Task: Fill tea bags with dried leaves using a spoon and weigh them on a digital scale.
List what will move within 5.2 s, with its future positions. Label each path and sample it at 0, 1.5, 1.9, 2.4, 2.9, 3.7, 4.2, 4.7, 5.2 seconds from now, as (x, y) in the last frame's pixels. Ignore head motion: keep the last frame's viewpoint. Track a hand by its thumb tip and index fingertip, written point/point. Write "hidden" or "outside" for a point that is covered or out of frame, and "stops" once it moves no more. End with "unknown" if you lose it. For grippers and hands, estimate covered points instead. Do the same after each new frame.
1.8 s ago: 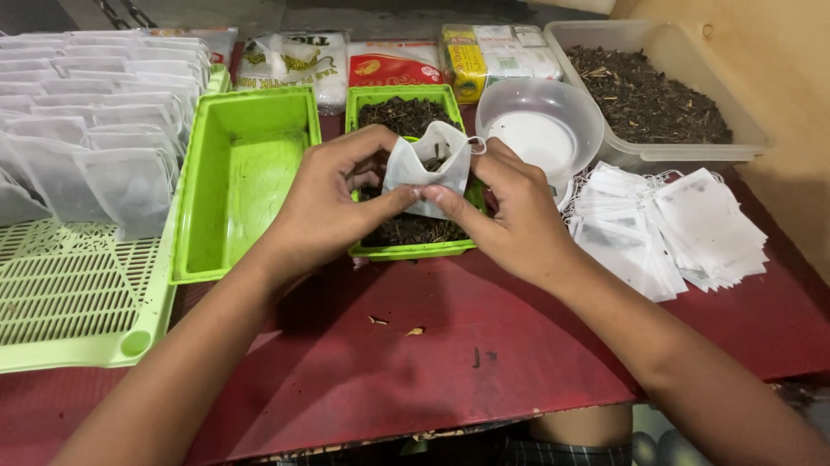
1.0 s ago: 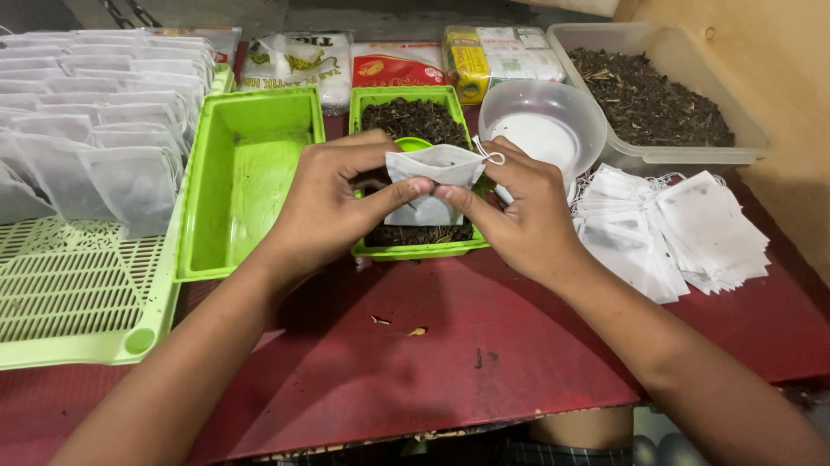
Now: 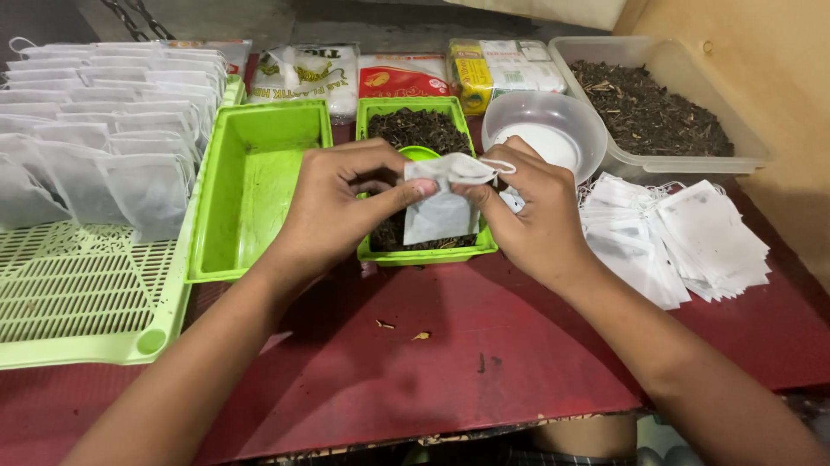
white tea bag filled with leaves: (442, 199) (434, 171) (438, 181) (431, 178) (454, 158) (470, 149) (555, 133) (566, 135) (563, 148)
left hand: (433, 185)/(420, 191) (434, 194)/(423, 184) (432, 202)/(426, 186) (424, 175)/(414, 172) (438, 209)/(432, 179) (443, 194)/(438, 165) (535, 121)/(532, 107) (533, 119)/(522, 107) (505, 93)/(505, 71)
right hand: (455, 180)/(462, 180) (447, 193)/(462, 177) (452, 187)/(451, 179) (435, 213)/(439, 180) (462, 194)/(458, 178) (464, 185)/(470, 162) (571, 94)/(588, 128) (584, 112)/(598, 83) (598, 110)/(597, 99)

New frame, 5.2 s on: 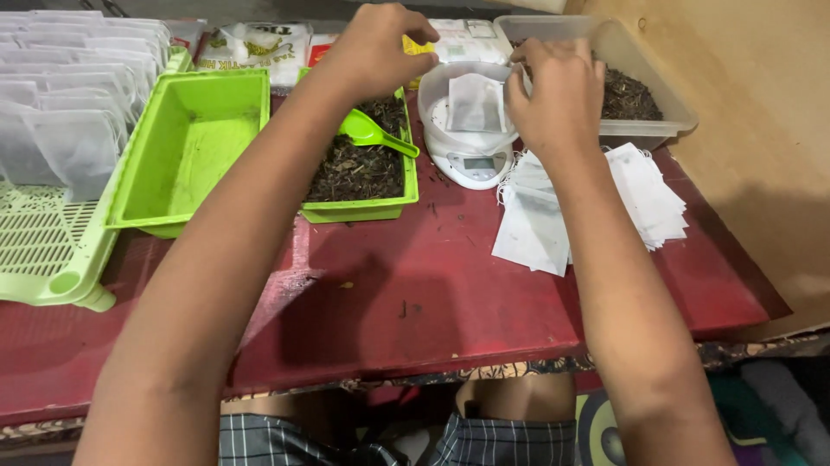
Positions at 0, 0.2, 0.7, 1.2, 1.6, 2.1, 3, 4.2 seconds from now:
left hand: (433, 59)/(435, 38) (445, 43)/(447, 34) (444, 57)/(462, 60) unknown
right hand: (520, 74)/(520, 63) (534, 52)/(537, 60) (520, 61)/(529, 70) (537, 45)/(545, 64) (544, 50)/(549, 68) (551, 49)/(555, 82) (544, 60)/(541, 66) (590, 16)/(510, 82)

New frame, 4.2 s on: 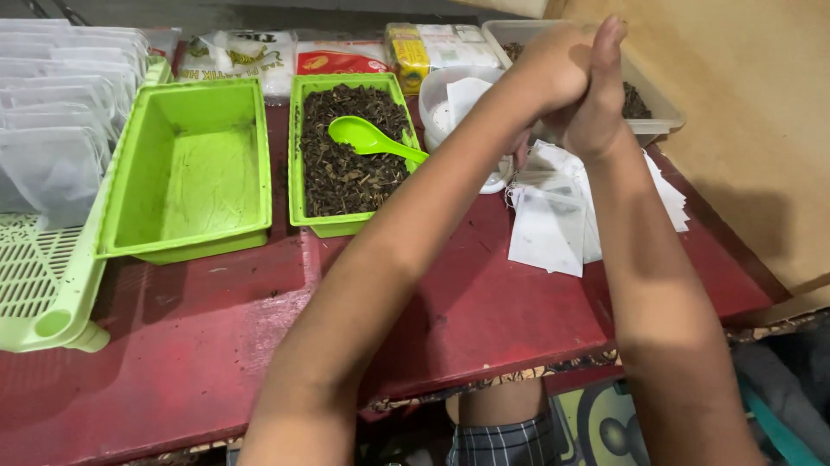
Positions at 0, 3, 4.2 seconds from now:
white tea bag filled with leaves: (466, 98) (477, 109) (435, 67)
left hand: (624, 40)/(596, 68) (496, 73)/(463, 78) (410, 29)/(393, 43)
right hand: (614, 18)/(521, 86) (505, 64)/(524, 129) (449, 58)/(482, 24)

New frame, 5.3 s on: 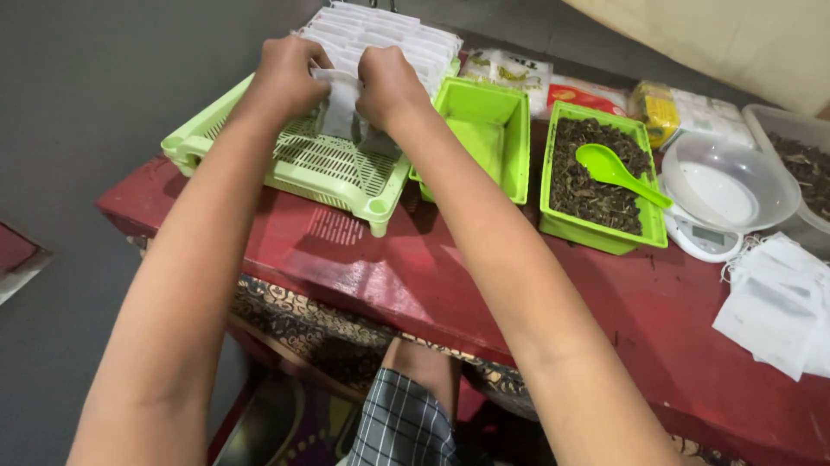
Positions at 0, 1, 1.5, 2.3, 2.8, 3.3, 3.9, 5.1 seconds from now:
white tea bag filled with leaves: (337, 104) (364, 107) stops
empty white drawstring tea bag: hidden hidden outside outside outside outside (689, 118) (615, 172)
left hand: (317, 82)/(330, 73) (666, 129)/(677, 110) outside outside outside outside (718, 138)/(730, 75) (641, 171)/(642, 160)
right hand: (381, 96)/(377, 98) (736, 80)/(754, 120) outside outside outside outside (719, 111)/(705, 101) (638, 171)/(640, 166)

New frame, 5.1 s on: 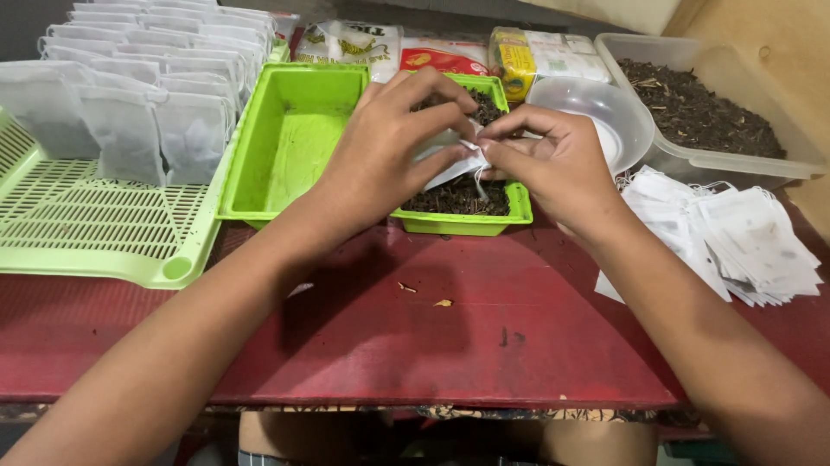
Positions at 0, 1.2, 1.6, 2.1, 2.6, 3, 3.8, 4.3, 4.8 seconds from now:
empty white drawstring tea bag: (451, 155) (457, 125) (447, 139) (443, 152) (445, 156) (441, 143) (410, 98) (418, 111) (421, 111)
green plastic spoon: (496, 151) (496, 151) (496, 151) (496, 151) (496, 151) (496, 151) (477, 80) (489, 107) (500, 98)
left hand: (474, 151)/(470, 138) (422, 161)/(465, 91) (476, 203)/(482, 104) (458, 184)/(458, 126) (465, 200)/(472, 129) (463, 161)/(466, 117) (425, 106)/(416, 76) (434, 126)/(425, 76) (435, 128)/(425, 75)
right hand: (480, 147)/(480, 140) (498, 142)/(493, 119) (479, 154)/(479, 129) (476, 163)/(469, 139) (471, 164)/(473, 141) (497, 124)/(494, 133) (525, 77)/(529, 74) (517, 111)/(521, 95) (547, 94)/(550, 98)

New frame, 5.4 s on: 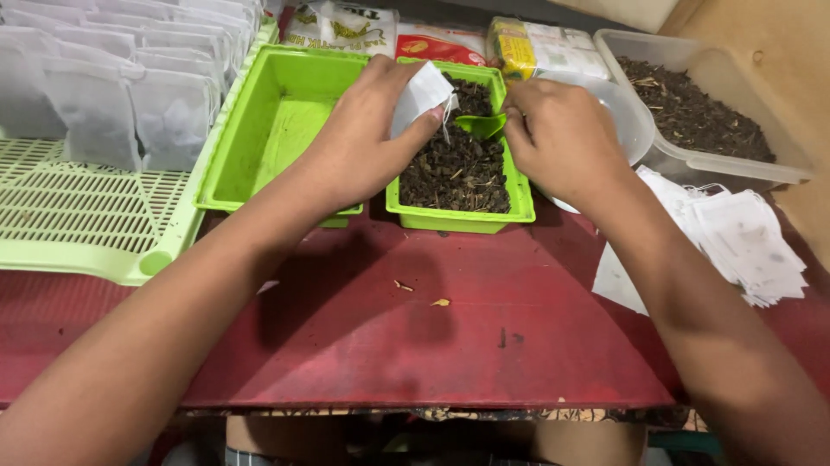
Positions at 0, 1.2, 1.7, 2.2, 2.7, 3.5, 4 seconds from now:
green plastic spoon: (484, 124) (482, 146) (503, 119) (477, 132) (492, 127) (489, 138) (505, 124)
left hand: (440, 113)/(437, 77) (446, 114)/(440, 94) (438, 111)/(440, 94) (440, 114)/(444, 89) (441, 111)/(444, 85) (444, 113)/(440, 105) (447, 118)/(445, 101)
right hand: (519, 115)/(518, 119) (505, 126)/(504, 133) (538, 99)/(531, 111) (505, 116)/(496, 122) (521, 107)/(514, 114) (508, 121)/(500, 133) (522, 105)/(518, 115)

